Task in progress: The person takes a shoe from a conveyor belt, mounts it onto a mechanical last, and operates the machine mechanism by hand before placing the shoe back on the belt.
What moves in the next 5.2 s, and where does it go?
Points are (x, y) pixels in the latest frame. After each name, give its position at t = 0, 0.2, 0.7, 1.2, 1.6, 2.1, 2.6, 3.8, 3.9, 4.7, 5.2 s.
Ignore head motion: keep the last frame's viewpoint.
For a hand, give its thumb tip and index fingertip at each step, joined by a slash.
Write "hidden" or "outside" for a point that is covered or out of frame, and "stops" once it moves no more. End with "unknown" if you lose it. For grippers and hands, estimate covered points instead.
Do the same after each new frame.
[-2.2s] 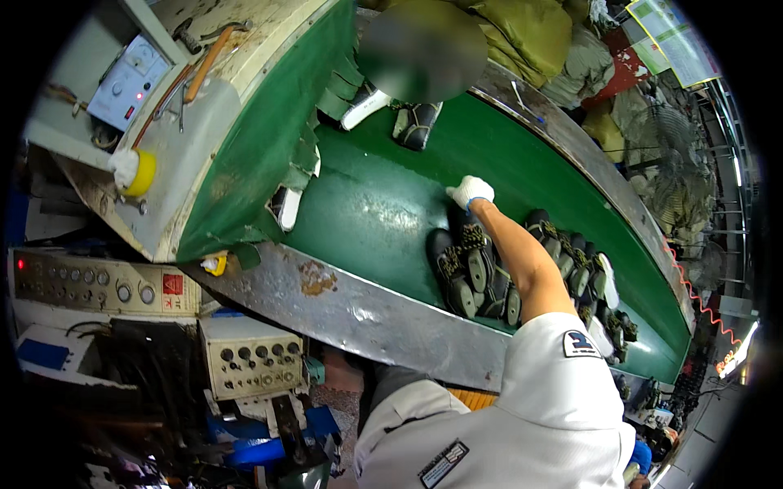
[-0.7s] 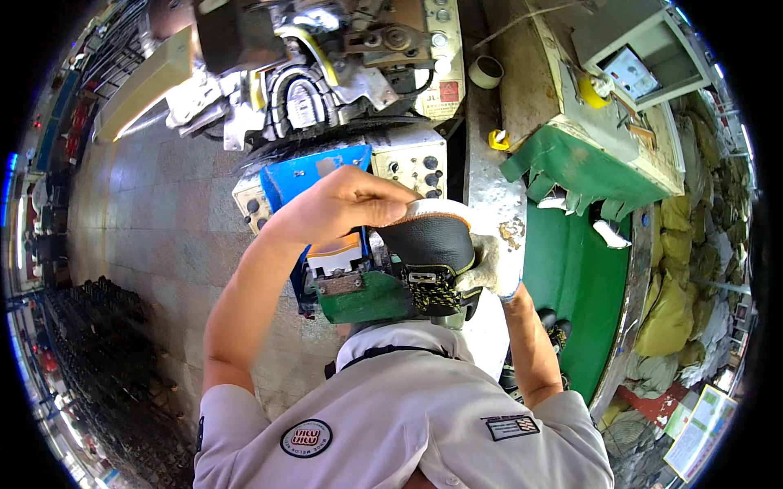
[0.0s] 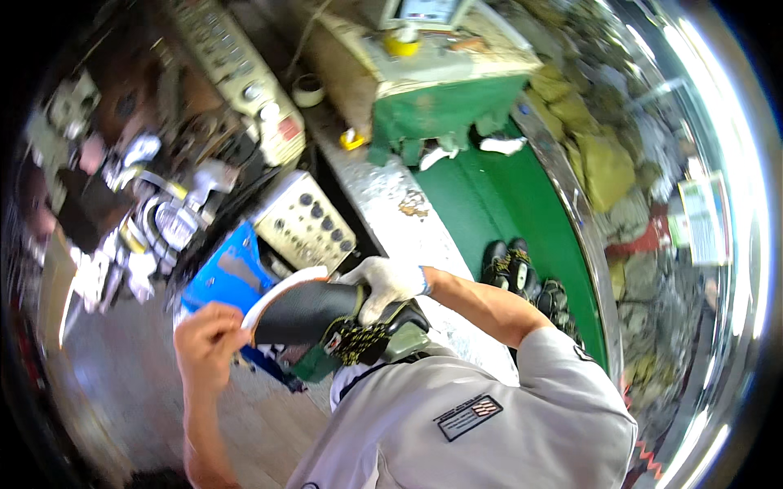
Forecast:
black shoe with yellow laces on a last: (336, 320) (334, 325) (327, 316) (269, 274) (218, 266) (205, 268) (210, 261) (200, 263) (201, 267) (190, 268) (189, 268)
left hand: (246, 334)/(242, 333) (244, 329)/(241, 323) (200, 277)/(204, 277) (210, 281)/(215, 280) (169, 275)/(164, 269) (166, 274)/(166, 265) (181, 272)/(176, 257) (190, 280)/(203, 259) (188, 282)/(202, 260) stops
right hand: (367, 330)/(336, 301) (367, 333)/(335, 314) (355, 308)/(334, 302) (273, 252)/(260, 262) (218, 243)/(214, 237) (205, 245)/(204, 237) (213, 241)/(210, 239) (216, 242)/(216, 254) (216, 240)/(216, 254) (211, 240)/(212, 239) (215, 241)/(216, 248)

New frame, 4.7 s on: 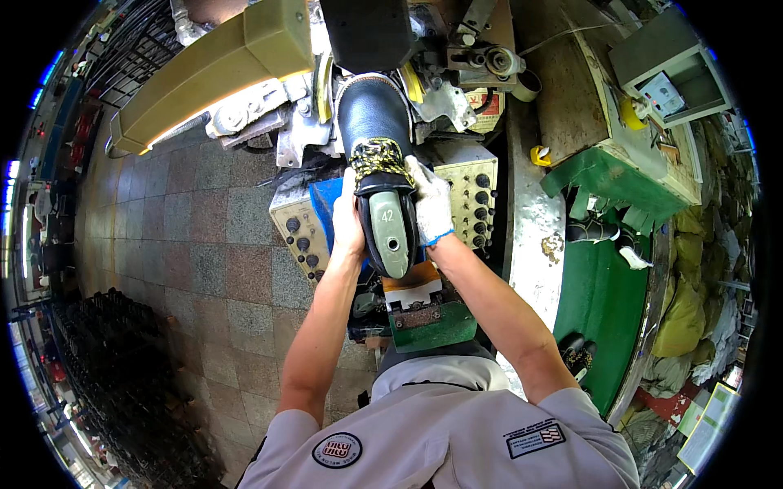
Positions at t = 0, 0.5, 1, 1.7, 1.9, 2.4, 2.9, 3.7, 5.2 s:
black shoe with yellow laces on a last: (378, 171) (378, 170) (379, 173) (383, 199) (383, 199) (383, 199) (362, 208) hidden hidden
black shoe with yellow laces on a last: hidden hidden hidden (382, 275) (359, 291) (482, 288) (581, 328) (572, 319) (572, 319)
black shoe with yellow laces on a last: (592, 231) (592, 231) (592, 231) (592, 231) (592, 231) (592, 231) (592, 231) (574, 254) (382, 176)
left hand: (343, 172)/(380, 168) (348, 174)/(378, 164) (349, 179)/(379, 173) (383, 293)/(363, 269) (364, 314)/(354, 298) (407, 305)/(408, 296) (367, 201)/(330, 193) (457, 218)/(440, 208) (346, 174)/(376, 173)
right hand: (408, 160)/(400, 157) (408, 163)/(397, 168) (413, 162)/(403, 164) (506, 231)/(500, 224) (510, 228)/(499, 218) (524, 256)/(494, 238) (586, 283)/(589, 297) (580, 263)/(563, 248) (407, 170)/(401, 158)

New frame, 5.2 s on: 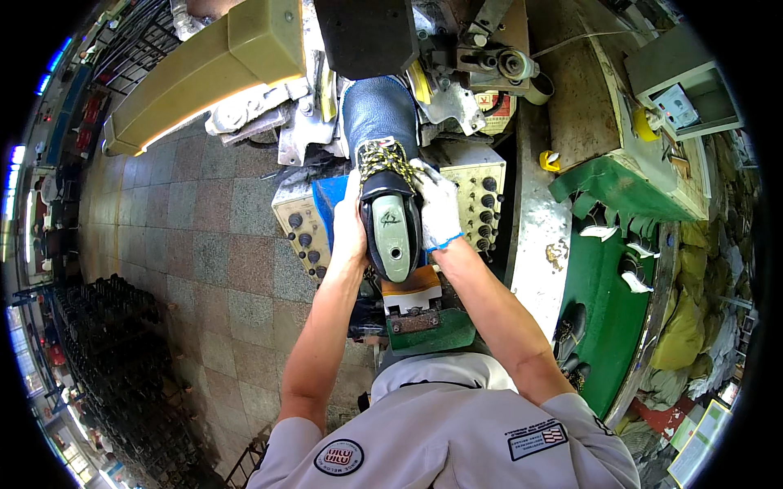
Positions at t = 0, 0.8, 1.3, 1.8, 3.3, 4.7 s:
black shoe with yellow laces on a last: hidden hidden (380, 265) (324, 334) (541, 344) hidden
black shoe with yellow laces on a last: (633, 275) (633, 275) (633, 275) (633, 275) (625, 283) (450, 252)
left hand: (348, 174)/(380, 174) (358, 220)/(356, 213) (399, 260)/(381, 239) (311, 323)/(304, 298) (285, 290)/(273, 284) (360, 147)/(383, 181)
right hand: (412, 172)/(406, 159) (464, 190)/(448, 177) (524, 261)/(518, 254) (503, 271)/(493, 241) (624, 275)/(618, 289) (473, 242)/(457, 237)

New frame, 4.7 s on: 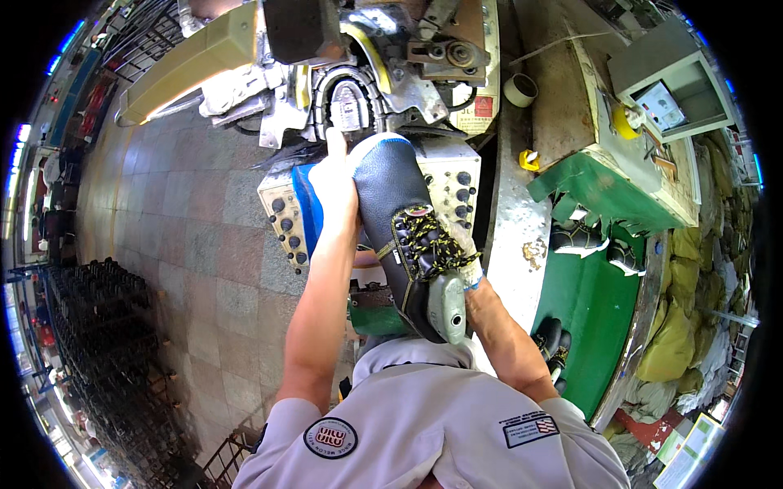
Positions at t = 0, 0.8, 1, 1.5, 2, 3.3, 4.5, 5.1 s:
black shoe with yellow laces on a last: hidden hidden hidden hidden hidden (355, 265) (555, 354) (588, 344)
black shoe with yellow laces on a last: (410, 232) (357, 164) (359, 165) (364, 166) (359, 162) (383, 172) (314, 183) (372, 242)
black shoe with yellow laces on a last: (577, 238) (577, 238) (577, 238) (577, 238) (577, 238) (577, 238) (577, 238) (569, 271)
left hand: (330, 133)/(350, 164) (324, 158)/(348, 161) (326, 154)/(352, 152) (329, 156)/(347, 156) (326, 158)/(358, 159) (357, 281)/(340, 259) (346, 197)/(331, 186) (297, 247)/(292, 250)
right hand: (433, 224)/(418, 219) (377, 139)/(369, 138) (381, 135)/(372, 134) (382, 135)/(371, 137) (379, 133)/(366, 138) (491, 241)/(480, 236) (570, 313)/(574, 323) (573, 283)/(559, 267)

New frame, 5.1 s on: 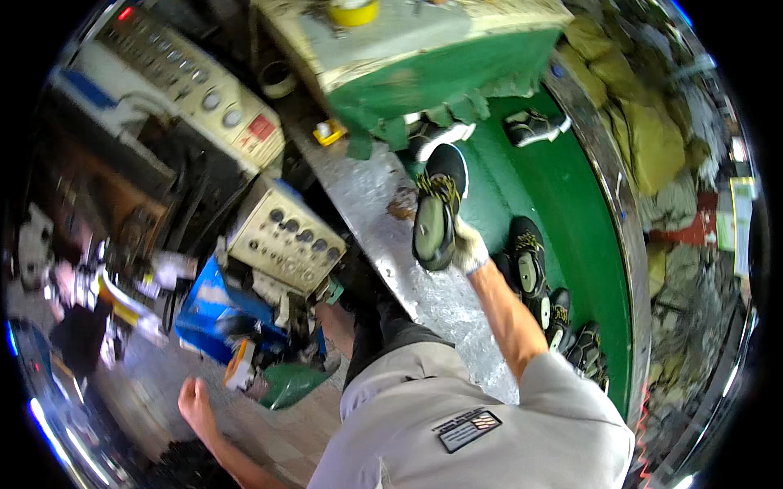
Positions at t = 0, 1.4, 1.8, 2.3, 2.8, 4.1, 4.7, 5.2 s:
black shoe with yellow laces on a last: (251, 333) hidden hidden hidden (269, 325) (499, 253) (499, 260) (499, 260)
black shoe with yellow laces on a last: (438, 205) (193, 290) (203, 286) (210, 285) (233, 261) (180, 334) (172, 343) hidden
black shoe with yellow laces on a last: (438, 136) (438, 136) (438, 136) (438, 136) (438, 136) (438, 136) (435, 173) (221, 337)
left hand: (203, 383)/(205, 385) (164, 320)/(184, 303) (166, 318)/(186, 302) (168, 321)/(185, 307) (269, 323)/(248, 325) (182, 347)/(166, 345) (196, 370)/(185, 363) (200, 319)/(203, 314)
right hand: (455, 213)/(430, 206) (168, 287)/(173, 281) (178, 282)/(185, 286) (181, 283)/(188, 293) (313, 262)/(312, 259) (463, 210)/(483, 215) (443, 183)/(436, 177) (240, 312)/(238, 302)

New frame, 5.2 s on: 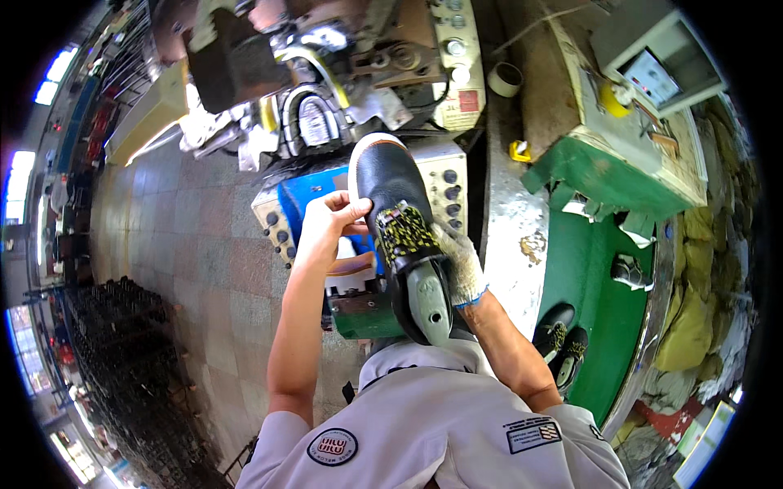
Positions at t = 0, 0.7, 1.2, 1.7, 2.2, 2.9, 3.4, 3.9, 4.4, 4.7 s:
black shoe with yellow laces on a last: hidden hidden hidden hidden (339, 245) (265, 297) (481, 284) (566, 346) (571, 363) (571, 363)
black shoe with yellow laces on a last: (401, 235) (310, 174) (312, 171) (313, 171) (313, 202) (313, 202) (313, 202) (281, 206) (325, 257) hidden
black shoe with yellow laces on a last: hidden hidden hidden hidden hidden hidden (584, 215) (584, 215) (575, 219) (526, 237)
left hand: (367, 201)/(365, 201) (291, 178)/(306, 174) (293, 176)/(324, 175) (299, 176)/(327, 173) (337, 241)/(319, 232) (268, 295)/(263, 273) (416, 230)/(410, 224) (286, 186)/(263, 178) (268, 268)/(260, 259) (399, 203)/(390, 189)
right hand: (433, 228)/(416, 218) (343, 166)/(347, 154) (348, 159)/(346, 160) (352, 159)/(349, 165) (432, 206)/(427, 196) (404, 250)/(399, 225) (507, 258)/(486, 249) (579, 298)/(584, 309) (570, 219)/(563, 218) (547, 251)/(516, 230)

